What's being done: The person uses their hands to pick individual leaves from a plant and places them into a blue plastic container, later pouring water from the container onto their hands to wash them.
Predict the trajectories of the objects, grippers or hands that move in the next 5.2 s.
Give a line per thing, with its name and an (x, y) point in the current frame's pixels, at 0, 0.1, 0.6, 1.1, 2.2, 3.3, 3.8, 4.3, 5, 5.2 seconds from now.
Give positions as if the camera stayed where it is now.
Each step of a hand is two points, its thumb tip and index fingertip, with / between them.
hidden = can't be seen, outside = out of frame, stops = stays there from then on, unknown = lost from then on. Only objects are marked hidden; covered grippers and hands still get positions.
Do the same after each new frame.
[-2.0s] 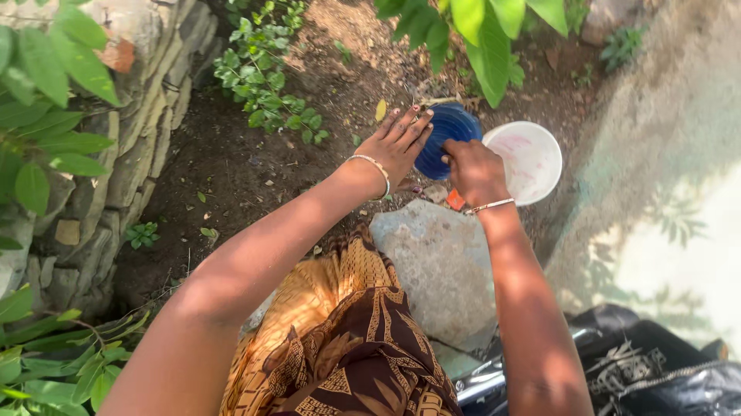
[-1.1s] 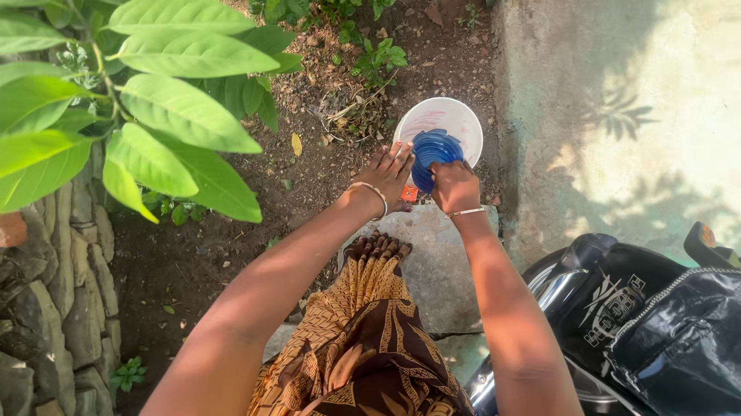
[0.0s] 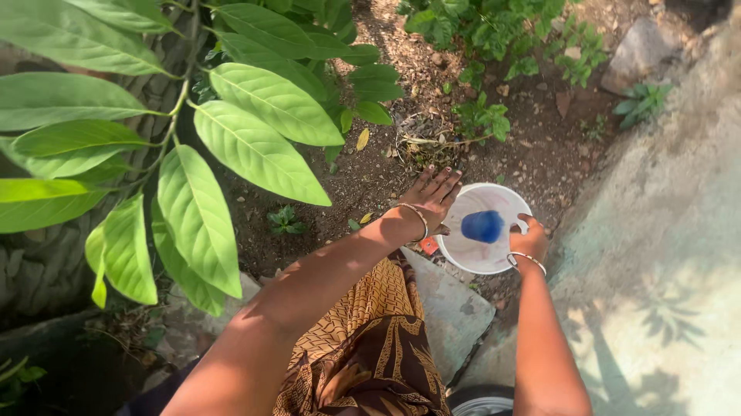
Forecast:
long leafy branch: (179, 104) (179, 104) (179, 104) outside outside outside outside outside outside outside
yellow-green leaf: hidden hidden hidden hidden outside outside outside outside (19, 27) (122, 82)
left hand: (448, 232)/(458, 183) (434, 220)/(439, 168) (293, 180)/(283, 145) (39, 113)/outside outside outside outside outside outside outside
right hand: (515, 223)/(522, 214) (496, 199)/(499, 187) (334, 107)/(327, 99) outside outside outside outside outside (1, 37)/(17, 25) (62, 59)/(52, 31)

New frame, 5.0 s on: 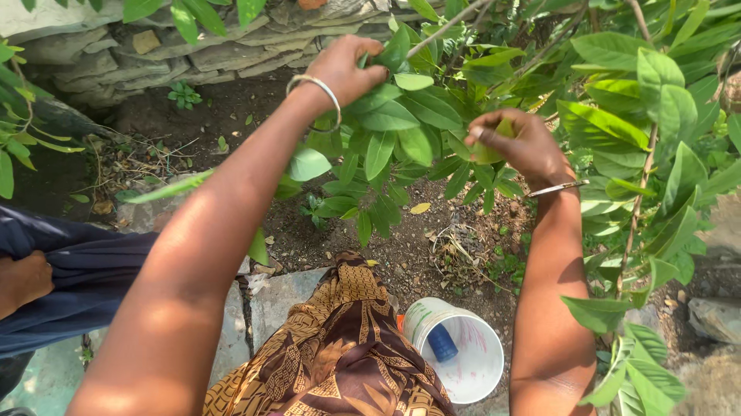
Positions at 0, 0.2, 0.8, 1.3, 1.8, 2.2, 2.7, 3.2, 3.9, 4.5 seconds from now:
long leafy branch: (388, 79) (398, 74) (407, 73) (410, 72) (401, 73) (388, 71) (384, 65) (377, 57) (374, 80) (374, 74)
yellow-green leaf: (491, 141) (483, 185) hidden hidden hidden hidden hidden hidden hidden hidden
left hand: (382, 76)/(382, 60) (399, 75)/(404, 71) (410, 68)/(415, 68) (408, 71)/(416, 74) (397, 67)/(405, 73) (386, 60)/(397, 65) (393, 56)/(399, 56) (370, 39)/(382, 45) (371, 75)/(372, 70) (376, 70)/(370, 35)
right hand: (473, 134)/(474, 127) (471, 153)/(475, 135) (436, 130)/(429, 130) (434, 130)/(422, 125) (422, 130)/(416, 122) (439, 125)/(434, 110) (502, 129)/(492, 120) (521, 151)/(518, 144) (520, 138)/(518, 128) (467, 136)/(470, 139)

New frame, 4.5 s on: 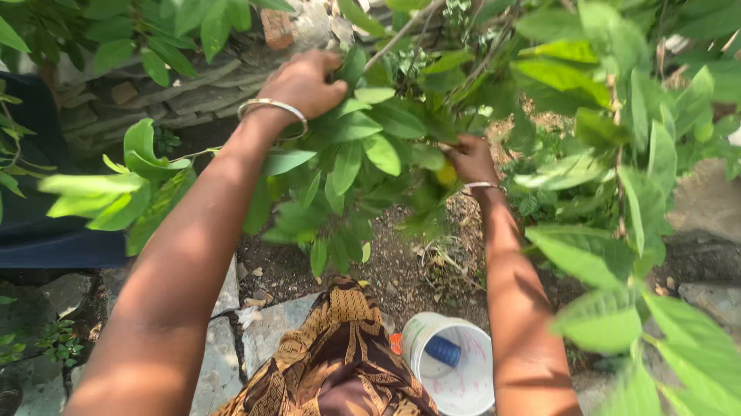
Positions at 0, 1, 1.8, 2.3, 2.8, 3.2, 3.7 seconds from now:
long leafy branch: (345, 92) (315, 86) (322, 79) (329, 86) (337, 92) (355, 95) (358, 116)
leafy side branch: hidden (630, 89) (611, 66) (609, 79) (668, 82) (652, 97) (640, 112)
left hand: (344, 88)/(337, 57) (312, 86)/(310, 70) (315, 88)/(310, 77) (325, 102)/(315, 90) (336, 105)/(325, 91) (362, 82)/(353, 66) unknown
right hand: (443, 146)/(447, 149) (592, 136)/(579, 134) (567, 95)/(572, 102) (625, 80)/(621, 79) (715, 64)/(689, 53) (696, 99)/(693, 92) (678, 104)/(671, 96)

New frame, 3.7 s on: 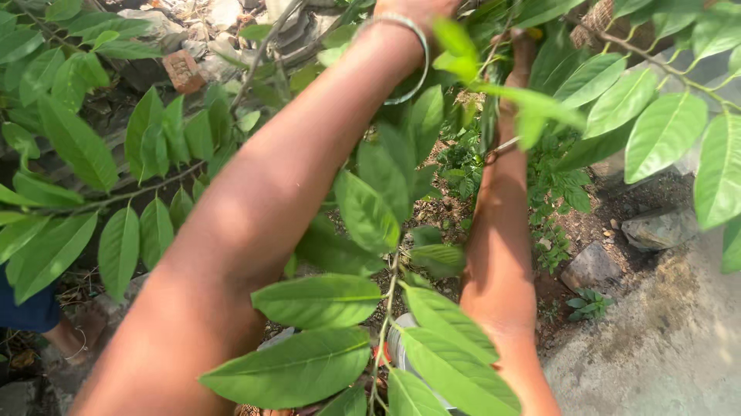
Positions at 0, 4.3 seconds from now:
leafy side branch: (492, 52) (359, 128)
right hand: (518, 38)/(512, 31) (383, 176)/(390, 173)

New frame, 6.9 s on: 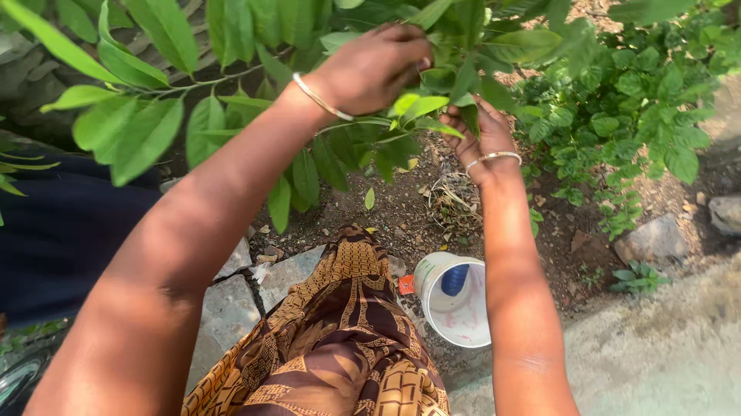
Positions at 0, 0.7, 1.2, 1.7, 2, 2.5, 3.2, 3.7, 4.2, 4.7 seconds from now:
long leafy branch: (324, 52) (348, 74) (362, 74) (365, 73) (370, 77) (360, 87) (344, 85) (357, 85) (358, 85) (371, 90)
left hand: (416, 78)/(425, 62) (372, 123)/(390, 85) (368, 134)/(393, 100) (364, 126)/(392, 107) (366, 129)/(388, 113) (358, 136)/(372, 126) (339, 128)/(355, 119) (358, 137)/(380, 108) (360, 143)/(379, 117) (366, 146)/(384, 121)
right hand: (472, 100)/(461, 98) (463, 73)/(458, 73) (459, 74)/(455, 68) (428, 97)/(422, 75) (433, 96)/(428, 77) (425, 113)/(422, 93) (513, 72)/(505, 56) (471, 107)/(457, 103) (427, 100)/(419, 101) (428, 110)/(425, 103)

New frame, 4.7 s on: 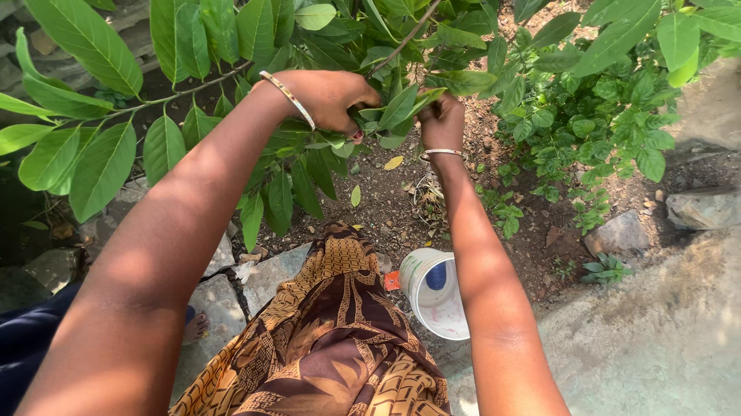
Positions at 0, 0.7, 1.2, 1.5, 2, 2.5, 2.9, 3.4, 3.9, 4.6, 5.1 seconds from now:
long leafy branch: (359, 83) (373, 77) (390, 93) (384, 85) (432, 41) (432, 41) (432, 41) (463, 53) (529, 48) (437, 26) (388, 0)
left hand: (354, 142)/(373, 116) (390, 123)/(400, 90) (427, 129)/(435, 112) (428, 109)/(440, 97) (456, 154)/(508, 128) (334, 59)/(367, 12) (356, 151)/(374, 126) (391, 182)/(407, 164) (372, 218)/(391, 201) outside (393, 21)/outside
right hand: (417, 104)/(414, 97) (437, 122)/(431, 102) (452, 173)/(462, 150) (456, 194)/(459, 178) (464, 176)/(464, 159) (459, 146)/(455, 134) (455, 133)/(449, 116) (411, 123)/(407, 75) (496, 71)/(513, 30) (393, 96)/(398, 98) outside

